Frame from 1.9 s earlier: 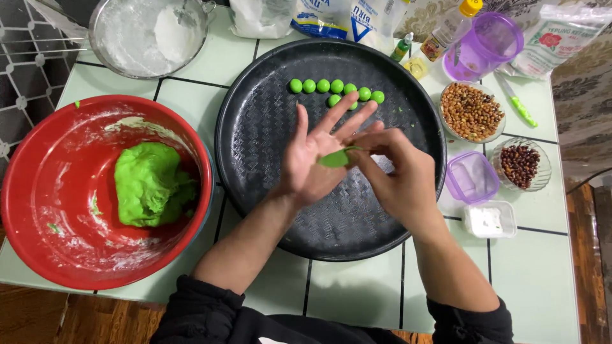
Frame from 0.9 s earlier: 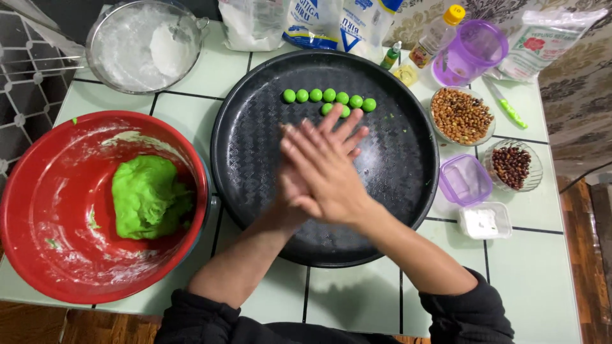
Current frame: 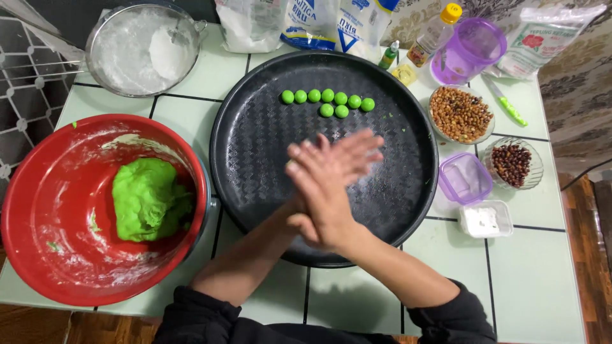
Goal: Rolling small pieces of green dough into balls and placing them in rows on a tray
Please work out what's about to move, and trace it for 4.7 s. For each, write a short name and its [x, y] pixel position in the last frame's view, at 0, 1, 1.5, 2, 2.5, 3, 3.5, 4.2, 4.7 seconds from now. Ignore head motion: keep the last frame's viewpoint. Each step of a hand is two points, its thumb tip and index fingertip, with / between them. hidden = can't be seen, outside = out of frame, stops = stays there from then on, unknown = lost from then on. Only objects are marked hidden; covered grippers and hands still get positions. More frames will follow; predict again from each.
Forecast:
small piece of green dough: hidden [330, 151] [336, 152] [346, 147] [342, 142] [342, 145] [337, 143] [337, 146] [337, 150]
left hand: [322, 134]/[372, 130] [319, 140]/[342, 126] [338, 161]/[337, 137] [343, 151]/[343, 131] [340, 145]/[336, 133] [334, 140]/[335, 129] [335, 143]/[334, 138] stops
right hand: [292, 221]/[294, 159] [329, 169]/[341, 141] [346, 154]/[344, 141] [351, 152]/[351, 135] [342, 150]/[346, 126] [349, 149]/[358, 123] [342, 153]/[344, 131] [339, 154]/[345, 134] [344, 146]/[341, 129]

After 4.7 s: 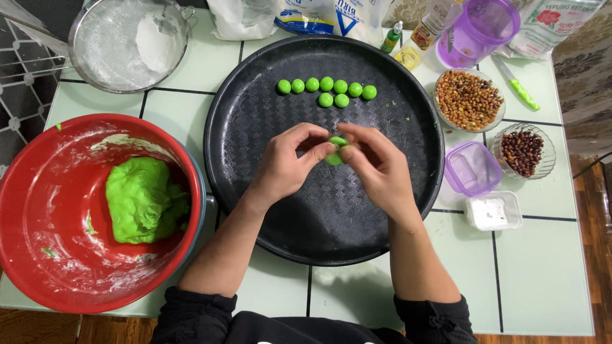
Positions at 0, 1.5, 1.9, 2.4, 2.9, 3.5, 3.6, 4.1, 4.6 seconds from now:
right hand: [344, 146]/[339, 128] [350, 142]/[346, 131] [348, 145]/[344, 129] [345, 145]/[344, 136] [349, 146]/[353, 124] [344, 147]/[342, 135] [346, 147]/[343, 135] [340, 154]/[336, 135] [363, 151]/[359, 136]

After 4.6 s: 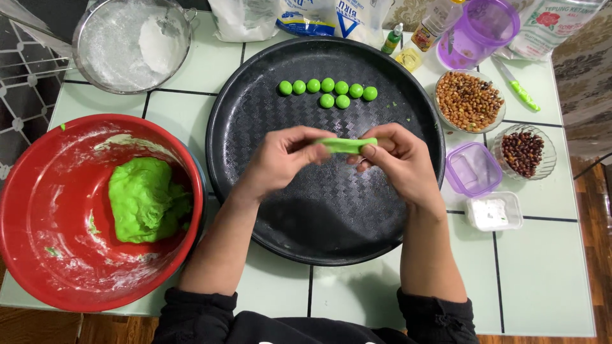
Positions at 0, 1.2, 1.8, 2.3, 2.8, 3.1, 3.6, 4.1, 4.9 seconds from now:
small piece of green dough: [346, 145] [338, 148] [339, 146] [335, 146] [334, 142] [329, 145] [331, 145] [330, 142] hidden
left hand: [330, 150]/[334, 140] [338, 161]/[337, 137] [334, 150]/[336, 128] [325, 138]/[334, 132] [331, 140]/[331, 133] [334, 141]/[330, 138] [333, 143]/[332, 134] [330, 140]/[329, 136] [296, 80]/[339, 69]
right hand: [363, 152]/[359, 137] [348, 148]/[348, 134] [344, 152]/[352, 118] [339, 152]/[337, 141] [335, 151]/[337, 131] [338, 148]/[336, 131] [339, 148]/[336, 135] [342, 141]/[340, 128] [331, 131]/[328, 105]

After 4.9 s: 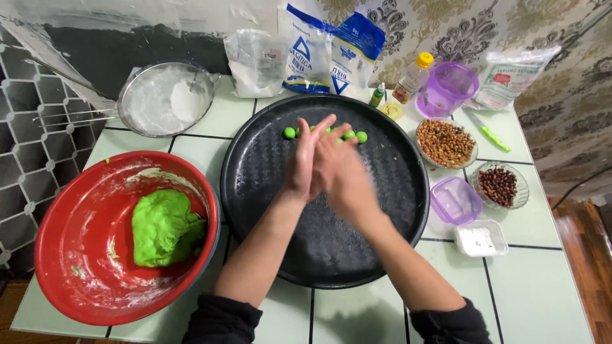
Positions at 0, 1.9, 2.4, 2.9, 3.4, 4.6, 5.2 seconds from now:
left hand: [299, 121]/[333, 114] [305, 173]/[323, 146] [289, 177]/[334, 161] [290, 170]/[327, 151] [307, 178]/[338, 165] [283, 179]/[335, 165] [301, 197]/[354, 203]
right hand: [327, 160]/[324, 139] [285, 207]/[287, 170] [292, 224]/[288, 191] [307, 205]/[305, 174] [301, 216]/[300, 186] [290, 247]/[289, 217] [299, 246]/[305, 210]

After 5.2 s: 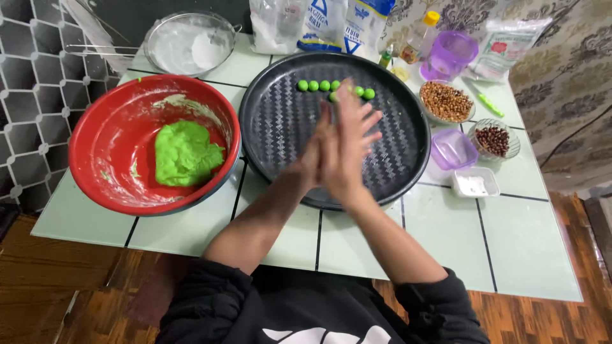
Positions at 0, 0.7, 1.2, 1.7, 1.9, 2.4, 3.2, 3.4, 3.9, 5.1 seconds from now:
small piece of green dough: hidden [340, 121] [338, 119] [319, 140] [315, 138] [315, 135] [314, 126] [316, 119] [327, 105] [321, 90]
left hand: [326, 95]/[373, 105] [326, 101]/[359, 97] [339, 121]/[341, 117] [293, 95]/[342, 88] [288, 95]/[337, 85] [288, 90]/[335, 80] [284, 79]/[331, 70] [285, 72]/[335, 63] [303, 60]/[343, 55] [302, 56]/[325, 58]
right hand: [325, 130]/[333, 93] [335, 127]/[347, 105] [347, 123]/[350, 107] [336, 131]/[328, 120] [337, 147]/[316, 138] [347, 143]/[320, 125] [361, 143]/[334, 113] [350, 141]/[324, 123] [348, 117]/[335, 91] [450, 103]/[452, 104]

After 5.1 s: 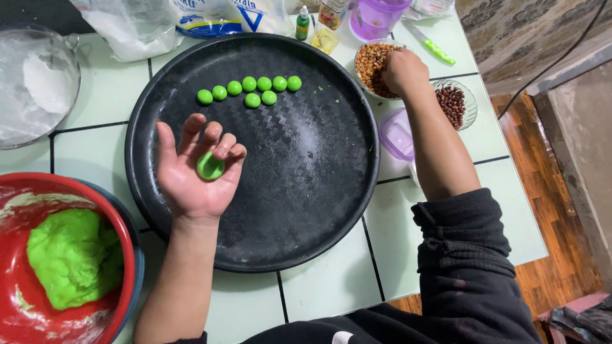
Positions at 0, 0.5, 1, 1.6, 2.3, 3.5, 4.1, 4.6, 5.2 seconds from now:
small piece of green dough: [210, 166] [219, 182] [215, 179] [218, 189] [231, 269] [232, 281] [236, 281] [231, 280] [223, 286]
left hand: [161, 127]/[198, 121] [170, 139]/[211, 136] [165, 138]/[205, 133] [163, 149]/[207, 130] [162, 237]/[226, 197] [176, 230]/[231, 196] [180, 231]/[238, 195] [181, 228]/[229, 215] [169, 231]/[214, 221]
right hand: [390, 71]/[393, 70] [398, 73]/[392, 70] [383, 76]/[380, 71] [382, 60]/[381, 59] [240, 301]/[236, 297] [250, 297]/[232, 305] [238, 292]/[217, 288] [238, 292]/[237, 286] [236, 297]/[229, 296]

